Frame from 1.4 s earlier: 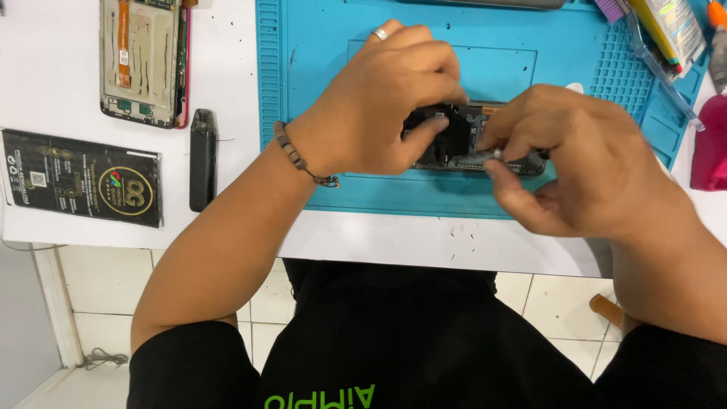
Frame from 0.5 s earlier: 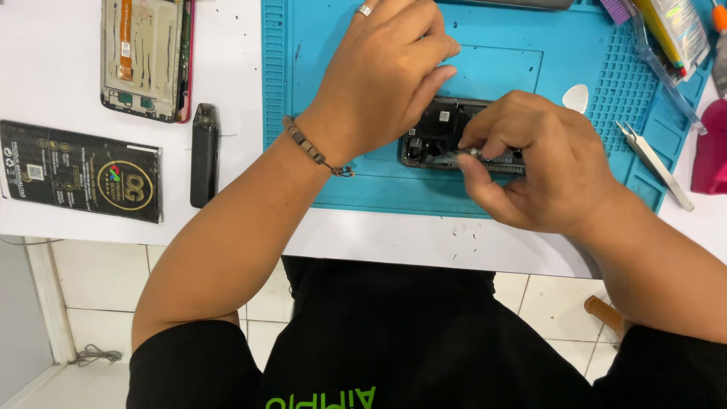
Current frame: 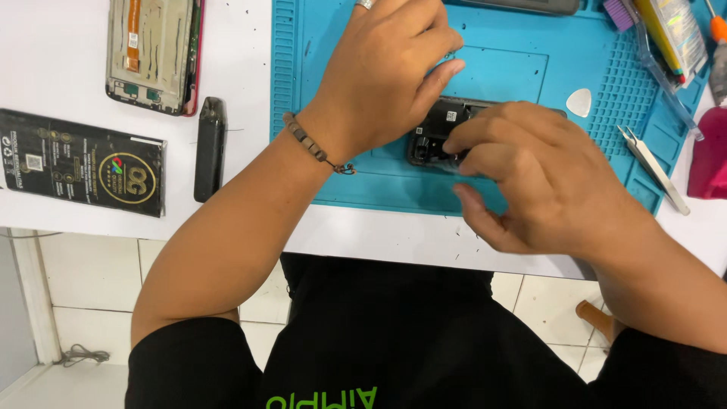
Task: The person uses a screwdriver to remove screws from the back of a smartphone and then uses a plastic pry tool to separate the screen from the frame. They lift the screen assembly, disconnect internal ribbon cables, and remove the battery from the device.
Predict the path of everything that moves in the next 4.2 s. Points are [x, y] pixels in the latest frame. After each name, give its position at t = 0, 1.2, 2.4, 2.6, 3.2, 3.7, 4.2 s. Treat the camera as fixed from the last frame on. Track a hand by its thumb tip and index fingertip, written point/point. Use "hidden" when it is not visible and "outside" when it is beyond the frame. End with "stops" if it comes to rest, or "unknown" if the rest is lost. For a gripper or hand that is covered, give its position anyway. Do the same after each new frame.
black smartphone with open back: [457, 127] [484, 138] [445, 128] stops
silver precision screwdriver: [452, 161] [569, 111] [481, 142] [474, 140] [451, 133] [457, 132] [466, 136]
left hand: [459, 64]/[444, 65] [457, 130]/[460, 124] [444, 46]/[429, 61] [439, 46]/[427, 58] [442, 46]/[429, 57] [445, 49]/[430, 57] [446, 51]/[428, 59]
right hand: [457, 184]/[474, 171] [537, 97]/[607, 104] [440, 132]/[485, 132] [430, 140]/[469, 140] [454, 139]/[463, 130] [427, 156]/[473, 129] [422, 152]/[479, 140]

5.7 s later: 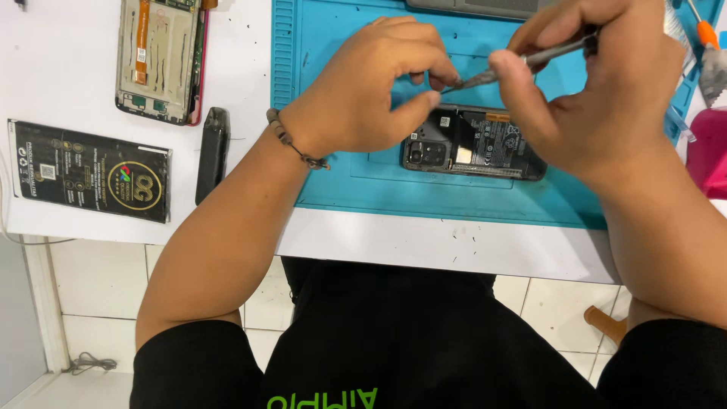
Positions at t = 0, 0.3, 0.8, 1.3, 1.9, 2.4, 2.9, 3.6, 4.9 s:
silver precision screwdriver: [525, 62] [537, 79] [458, 136] [453, 149] [447, 166] [441, 162] [435, 158] [455, 136] [558, 67]
left hand: [435, 103]/[452, 95] [440, 70]/[425, 77] [440, 67]/[429, 70] [439, 67]/[424, 70] [440, 72]/[425, 72] [439, 71]/[424, 74] [441, 73]/[425, 75] [415, 70]/[435, 75] [459, 128]/[457, 89]
right hand: [498, 50]/[558, 43] [500, 64]/[558, 63] [428, 143]/[462, 133] [438, 156]/[432, 165] [406, 170]/[448, 159] [451, 159]/[435, 161] [405, 181]/[443, 149] [463, 149]/[480, 128] [577, 82]/[599, 81]

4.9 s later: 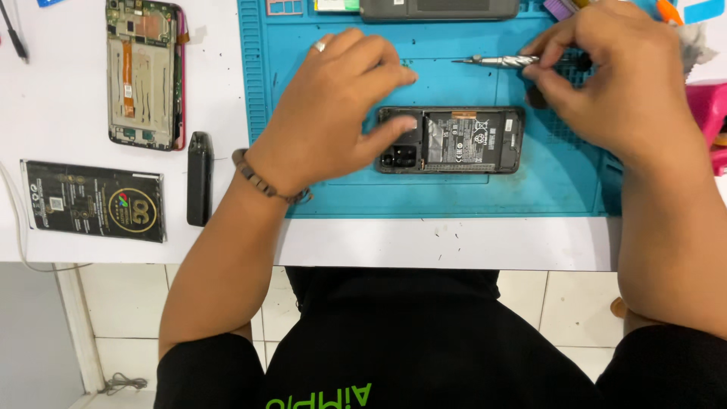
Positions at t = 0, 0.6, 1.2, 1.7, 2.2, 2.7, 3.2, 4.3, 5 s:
black smartphone with open back: [450, 140] [437, 142] [436, 143] [435, 144] [436, 143] [436, 143] [441, 142] [454, 104] [452, 144]
silver precision screwdriver: [517, 61] [505, 70] stops
black camera lens cover: [399, 156] [399, 156] [399, 156] [395, 159] [396, 158] [396, 160] [353, 117] [332, 96] [332, 96]
left hand: [417, 131]/[408, 94] [407, 184]/[401, 144] [407, 180]/[402, 153] [406, 181]/[396, 153] [395, 181]/[387, 154] [396, 181]/[383, 156] [348, 129]/[351, 106] [461, 163]/[468, 55] [454, 189]/[461, 95]
right hand: [537, 74]/[555, 71] [492, 124]/[475, 123] [495, 100]/[471, 122] [489, 116]/[465, 138] [460, 158]/[455, 131] [466, 146]/[453, 128] [441, 195]/[449, 112] [475, 163]/[500, 78] [475, 154]/[545, 143]

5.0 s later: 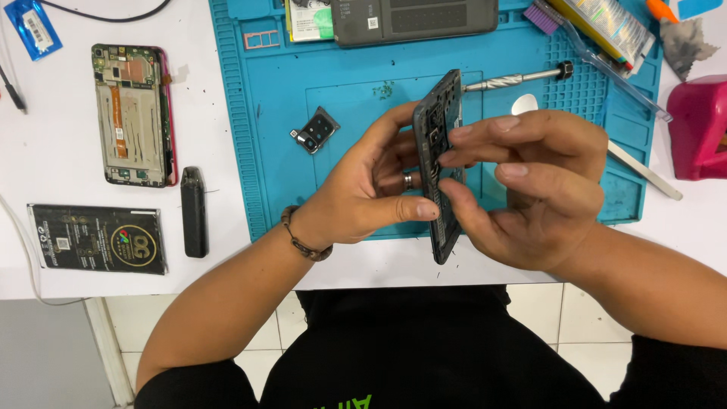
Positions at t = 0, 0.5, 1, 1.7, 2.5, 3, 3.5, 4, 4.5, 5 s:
black smartphone with open back: [438, 161] [446, 162] [390, 126] [428, 128] [414, 146] [410, 147] [409, 149] [399, 146] [397, 145] [387, 135]
thin SIM ejector pin: hidden hidden hidden hidden hidden hidden [580, 29] [408, 145] [402, 148] hidden
left hand: [435, 216]/[439, 117] [442, 218]/[441, 114] [398, 181]/[380, 70] [410, 167]/[395, 115] [421, 176]/[364, 64] [422, 180]/[360, 65] [424, 181]/[360, 67] [432, 188]/[362, 75] [434, 189]/[362, 78] [431, 187]/[372, 94]
right hand: [452, 182]/[515, 177] [458, 174]/[502, 146] [412, 239]/[435, 118] [455, 126]/[433, 95] [619, 5]/outside outside [575, 35]/[593, 23] [418, 148]/[426, 144] [417, 148]/[419, 151] [413, 169]/[400, 167]

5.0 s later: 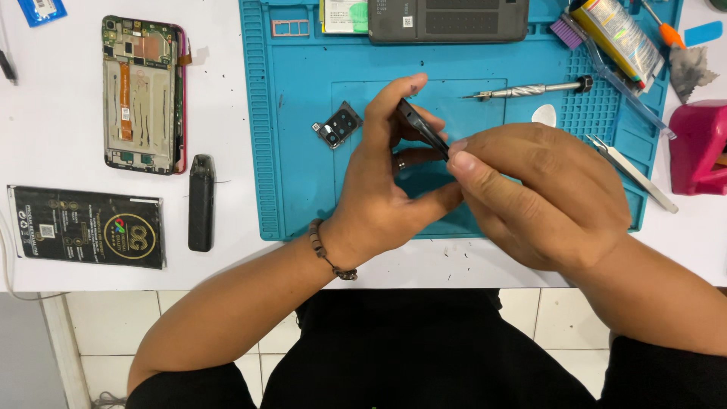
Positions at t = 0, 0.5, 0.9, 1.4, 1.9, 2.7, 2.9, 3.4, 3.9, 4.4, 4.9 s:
black smartphone with open back: [432, 134] [431, 137] [426, 137] [428, 133] [430, 139] [451, 157] [455, 158] [441, 150] [466, 91] [449, 96] [439, 99]
left hand: [470, 188]/[422, 91] [471, 187]/[420, 92] [467, 189]/[421, 99] [467, 179]/[428, 96] [470, 191]/[430, 107] [469, 184]/[421, 83] [471, 188]/[420, 77] [452, 197]/[409, 55] [406, 125]/[375, 60] [392, 119]/[367, 69] [375, 120]/[362, 94]
right hand: [470, 167]/[462, 164] [469, 149]/[468, 154] [469, 164]/[456, 167] [471, 166]/[455, 162] [482, 183]/[459, 176] [700, 7]/[692, 14] [651, 21]/outside [567, 112]/[569, 39] [447, 173]/[505, 60] [437, 176]/[498, 66] [428, 175]/[491, 70]

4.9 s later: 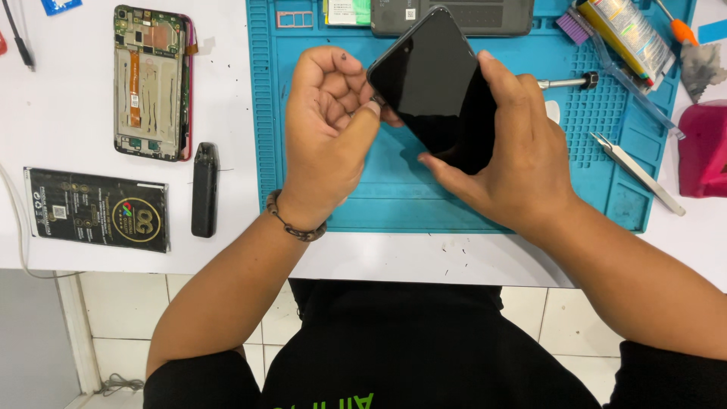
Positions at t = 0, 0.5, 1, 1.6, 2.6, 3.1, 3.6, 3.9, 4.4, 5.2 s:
black smartphone with open back: [436, 91] [453, 80] [478, 68] [471, 92] [440, 100] [433, 99] [437, 99] [436, 98] [437, 93] [496, 73]
dark SIM card tray: [376, 102] [388, 88] [346, 67] hidden hidden hidden hidden hidden [322, 89] [322, 89]
left hand: [372, 110]/[358, 83] [382, 90]/[383, 98] [337, 72]/[334, 78] [361, 87]/[356, 43] [393, 117]/[395, 50] [385, 115]/[389, 56] [388, 115]/[393, 48] [383, 115]/[388, 56] [400, 130]/[404, 97] [443, 185]/[452, 163]
right hand: [427, 168]/[490, 62] [435, 156]/[505, 50] [453, 140]/[530, 33] [465, 163]/[487, 61] [430, 187]/[470, 70] [422, 188]/[473, 72] [421, 195]/[475, 70] [419, 191]/[481, 69] [431, 166]/[483, 63] [447, 147]/[537, 55]

